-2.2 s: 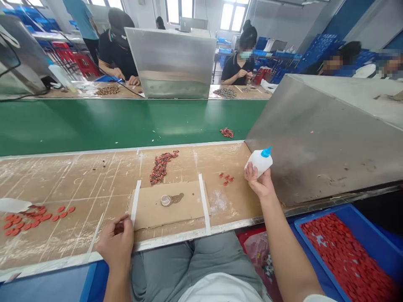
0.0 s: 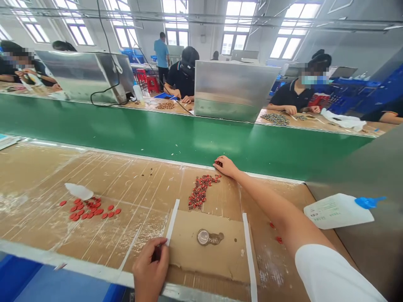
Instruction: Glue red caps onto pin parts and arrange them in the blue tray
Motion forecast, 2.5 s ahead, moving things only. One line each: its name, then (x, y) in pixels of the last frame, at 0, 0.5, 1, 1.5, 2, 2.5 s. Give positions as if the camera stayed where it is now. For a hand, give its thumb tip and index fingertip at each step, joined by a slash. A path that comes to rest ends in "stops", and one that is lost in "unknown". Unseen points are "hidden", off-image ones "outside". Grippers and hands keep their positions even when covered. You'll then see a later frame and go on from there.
small bunch of red pin parts: (219, 164) (211, 174) (211, 173) (211, 180) (206, 181) (207, 183)
right hand: (215, 164)/(215, 163) (207, 175)/(206, 169) (207, 174)/(206, 169) (201, 164)/(196, 159) (201, 173)/(192, 171) (210, 178)/(205, 174)

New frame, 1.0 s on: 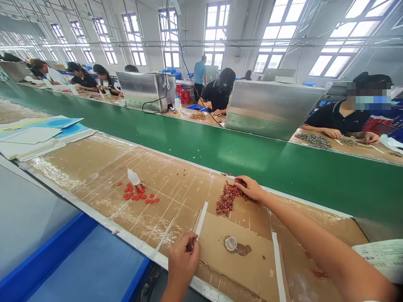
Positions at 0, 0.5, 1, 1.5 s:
small bunch of red pin parts: (241, 185) (240, 191) stops
right hand: (236, 185)/(235, 179) (231, 174)/(225, 169) (230, 183)/(221, 179) (240, 188)/(234, 184)

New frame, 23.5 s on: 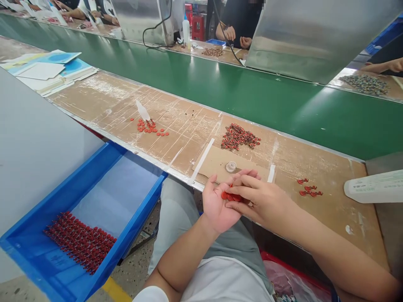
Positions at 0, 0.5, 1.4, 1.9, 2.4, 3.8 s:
handful of red caps: (232, 196) (212, 191) (162, 132) hidden hidden hidden
left hand: (219, 172)/(247, 170) (207, 171)/(223, 166) unknown
right hand: (230, 202)/(225, 195) (217, 197)/(210, 191) (165, 135)/(167, 133) (154, 186)/(157, 187) (143, 233)/(144, 234) (133, 296)/(136, 288)

